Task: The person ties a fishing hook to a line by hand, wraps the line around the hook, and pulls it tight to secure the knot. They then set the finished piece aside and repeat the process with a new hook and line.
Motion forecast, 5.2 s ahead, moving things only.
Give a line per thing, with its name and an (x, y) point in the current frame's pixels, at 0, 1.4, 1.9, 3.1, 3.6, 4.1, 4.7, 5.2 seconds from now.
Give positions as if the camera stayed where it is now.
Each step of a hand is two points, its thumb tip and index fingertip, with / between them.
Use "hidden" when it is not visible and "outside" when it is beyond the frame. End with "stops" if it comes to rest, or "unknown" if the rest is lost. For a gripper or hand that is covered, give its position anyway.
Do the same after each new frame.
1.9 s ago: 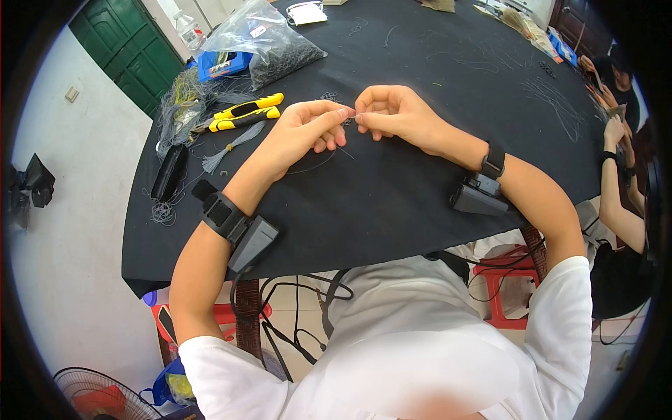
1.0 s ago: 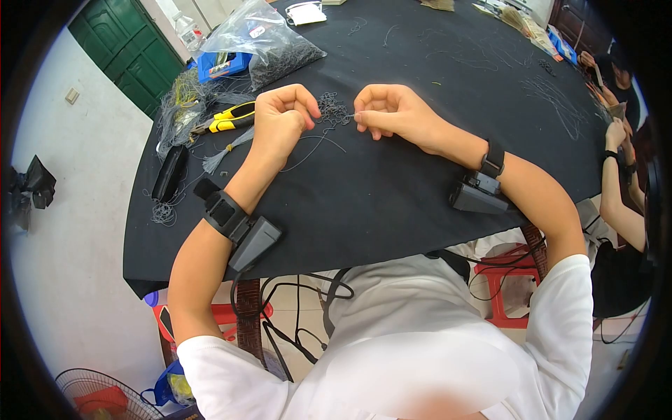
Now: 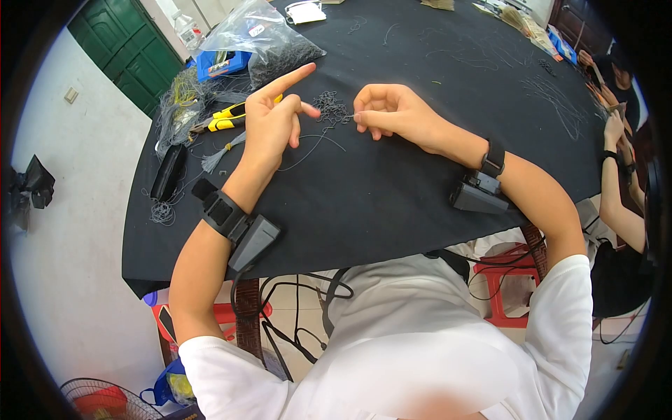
small metal fishing hook: (352, 115) (348, 125) hidden hidden hidden hidden (352, 151) (352, 151)
thin gray fishing line: (304, 156) (302, 159) hidden hidden (286, 168) stops
left hand: (301, 106)/(314, 72) (316, 99)/(322, 128) (402, 123)/(423, 89) outside/(441, 10) (451, 108)/(441, 40) (431, 50)/(445, 84) outside outside/(393, 33)
right hand: (357, 116)/(358, 118) (355, 124)/(354, 127) (362, 140)/(310, 113) (363, 171)/(353, 160) (336, 201)/(339, 170) (435, 90)/(431, 143) (373, 10)/outside (353, 44)/(331, 56)

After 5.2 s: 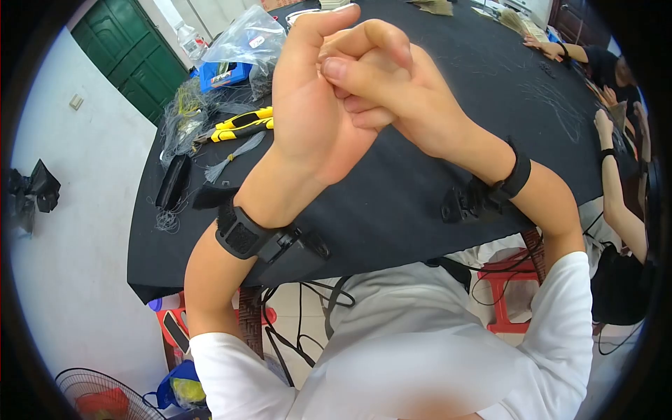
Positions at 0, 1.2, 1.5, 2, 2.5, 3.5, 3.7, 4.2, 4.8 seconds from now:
small metal fishing hook: (348, 162) (348, 162) (348, 162) (348, 162) (348, 162) (343, 123) (342, 115) stops
thin gray fishing line: (285, 180) (285, 180) (285, 180) (285, 180) (285, 180) (297, 171) stops
left hand: (327, 6)/(376, 49) (344, 18)/(327, 94) (340, 39)/(317, 104) (331, 144)/(330, 142) (331, 160)/(336, 151) (328, 114)/(329, 112) (323, 111)/(326, 109) (327, 116)/(336, 110) (334, 115)/(338, 107)
right hand: (338, 63)/(320, 73) (372, 30)/(321, 57) outside/(337, 18) (349, 113)/(349, 121) (362, 171)/(365, 151) (358, 150)/(359, 148) (353, 116)/(354, 115) (347, 108)/(343, 114) (346, 111)/(344, 118)

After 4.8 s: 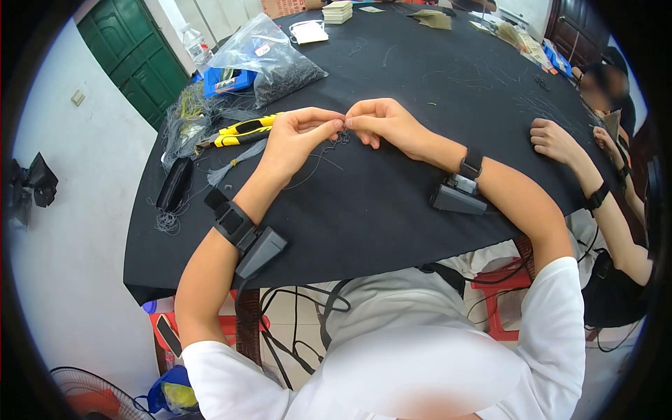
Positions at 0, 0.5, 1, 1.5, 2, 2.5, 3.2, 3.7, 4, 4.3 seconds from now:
left hand: (338, 125)/(342, 118) (338, 121)/(341, 119) (332, 122)/(334, 122) (325, 122)/(323, 119) (338, 122)/(340, 113) (336, 128)/(337, 123) (337, 133)/(337, 131) (343, 127)/(346, 131) (341, 126)/(345, 133) (341, 124)/(341, 126)

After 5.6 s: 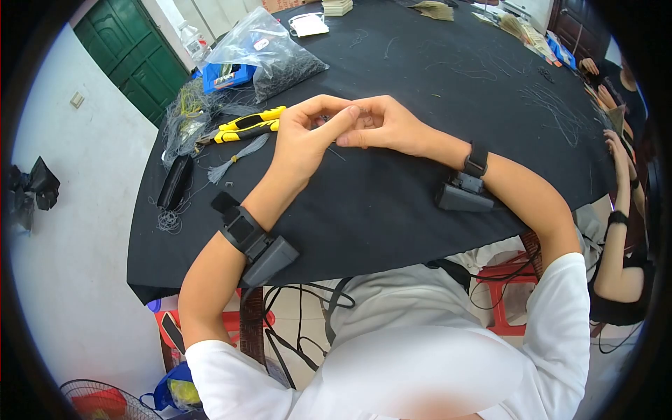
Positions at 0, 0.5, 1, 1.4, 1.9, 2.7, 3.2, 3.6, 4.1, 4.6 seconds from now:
small metal fishing hook: (359, 110) (364, 102) (364, 101) (386, 150) (372, 168) (359, 118) (333, 92) (333, 91) (346, 99) (346, 95)
thin gray fishing line: (337, 154) (339, 155) (337, 157) (367, 117) (363, 121) (375, 149) stops
left hand: (354, 111)/(357, 109) (352, 105)/(361, 100) (352, 105)/(361, 101) (377, 148)/(382, 149) (364, 164)/(367, 165) (351, 127)/(352, 125) (328, 101)/(328, 94) (325, 101)/(326, 93) (336, 108)/(336, 100) (334, 103)/(336, 94)
right hand: (341, 138)/(333, 128) (344, 144)/(342, 147) (353, 108)/(348, 111) (378, 79)/(370, 75) (383, 74)/(379, 70) (379, 82)/(375, 79) (368, 93)/(357, 90) (370, 91)/(361, 88) (357, 100)/(353, 100) (361, 95)/(355, 96)

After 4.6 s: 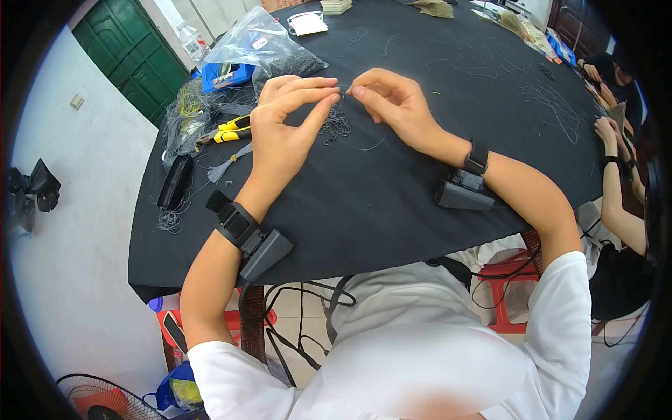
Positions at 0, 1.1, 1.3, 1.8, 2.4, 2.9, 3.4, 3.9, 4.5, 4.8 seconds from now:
small metal fishing hook: (344, 92) (346, 98) (345, 97) (339, 98) (337, 98) (334, 100) (335, 101) (337, 102) stops
thin gray fishing line: (370, 148) (370, 149) (370, 148) (370, 135) (366, 150) (363, 162) (362, 165) (369, 158) (363, 166) (365, 155)
left hand: (332, 101)/(334, 92) (335, 106)/(338, 97) (335, 106)/(335, 99) (334, 102)/(336, 98) (330, 101)/(331, 97) (329, 102)/(328, 100) (331, 104)/(330, 102) stops
right hand: (359, 93)/(353, 93) (357, 98)/(351, 101) (358, 96)/(352, 99) (366, 84)/(358, 89) (347, 113)/(346, 115) (344, 129)/(342, 131) (354, 111)/(354, 112) (356, 108)/(352, 113) (358, 112)/(351, 115) (352, 112)/(352, 113)

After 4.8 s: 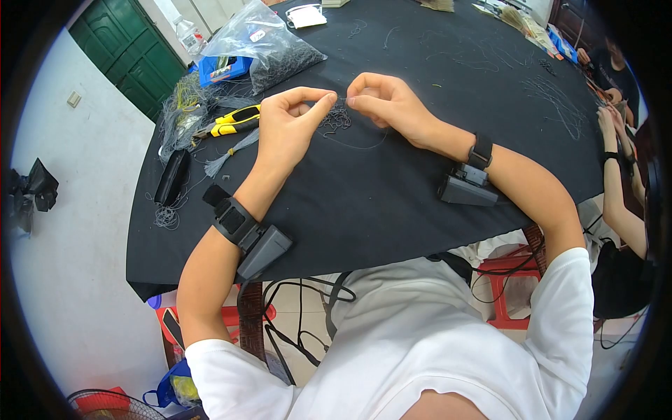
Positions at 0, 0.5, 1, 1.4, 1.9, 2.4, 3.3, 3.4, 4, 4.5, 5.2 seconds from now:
small metal fishing hook: (338, 98) (339, 97) (350, 100) (349, 97) (337, 91) (348, 100) (340, 90) (340, 92) (355, 101) (339, 88) (358, 100)
thin gray fishing line: (365, 148) (361, 132) (370, 126) (368, 133) (338, 106) (359, 109) (343, 104) (343, 101) (358, 108) (344, 99) (362, 102)
left hand: (331, 100)/(330, 98) (334, 100)/(333, 98) (341, 105)/(343, 99) (342, 99)/(348, 94) (329, 94)/(333, 91) (340, 104)/(344, 100) (332, 93)/(338, 89) (334, 94)/(337, 89) (350, 104)/(352, 99) (330, 92)/(337, 88) (351, 105)/(355, 100)
right hand: (352, 103)/(352, 104) (351, 104)/(352, 102) (359, 86)/(359, 86) (354, 98)/(357, 101) (348, 124)/(353, 124) (355, 86)/(358, 84) (352, 123)/(360, 119) (353, 114)/(359, 110) (359, 84)/(360, 84) (353, 115)/(360, 113) (359, 80)/(362, 77)

